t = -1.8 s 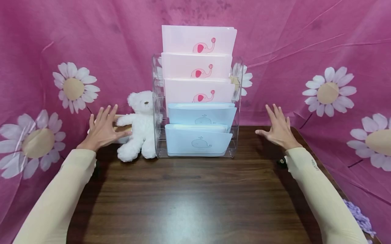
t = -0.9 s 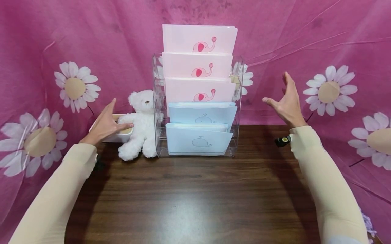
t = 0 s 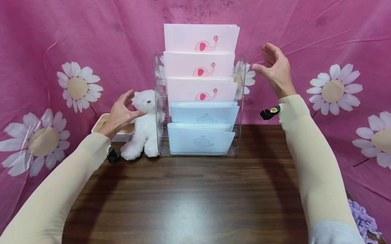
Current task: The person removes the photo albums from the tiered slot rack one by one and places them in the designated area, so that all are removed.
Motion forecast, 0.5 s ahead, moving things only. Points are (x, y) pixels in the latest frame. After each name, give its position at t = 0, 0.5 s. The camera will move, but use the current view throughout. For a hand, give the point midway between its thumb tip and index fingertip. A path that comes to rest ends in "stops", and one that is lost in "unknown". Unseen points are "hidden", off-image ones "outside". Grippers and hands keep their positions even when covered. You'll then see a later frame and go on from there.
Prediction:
left hand: (141, 99) (153, 100)
right hand: (265, 52) (249, 42)

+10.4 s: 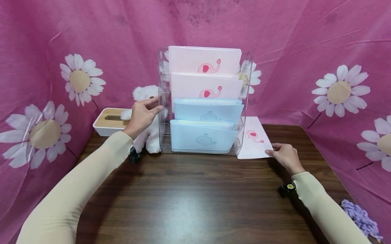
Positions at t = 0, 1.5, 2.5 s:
right hand: (274, 149) (284, 78) unknown

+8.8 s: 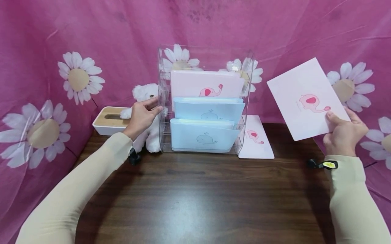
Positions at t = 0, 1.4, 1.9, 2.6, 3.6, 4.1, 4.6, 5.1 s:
pink elephant photo album: (306, 100) hidden hidden (284, 137) (279, 141) stops

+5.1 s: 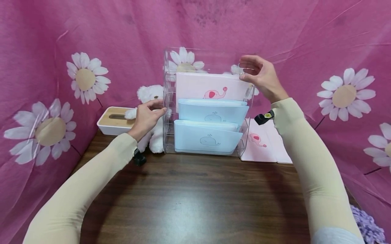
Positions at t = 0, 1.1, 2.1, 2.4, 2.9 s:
pink elephant photo album: (212, 88) (208, 89) (205, 89) (206, 87) (212, 74)
right hand: (245, 66) (228, 74) (225, 79) (227, 73) (237, 59)

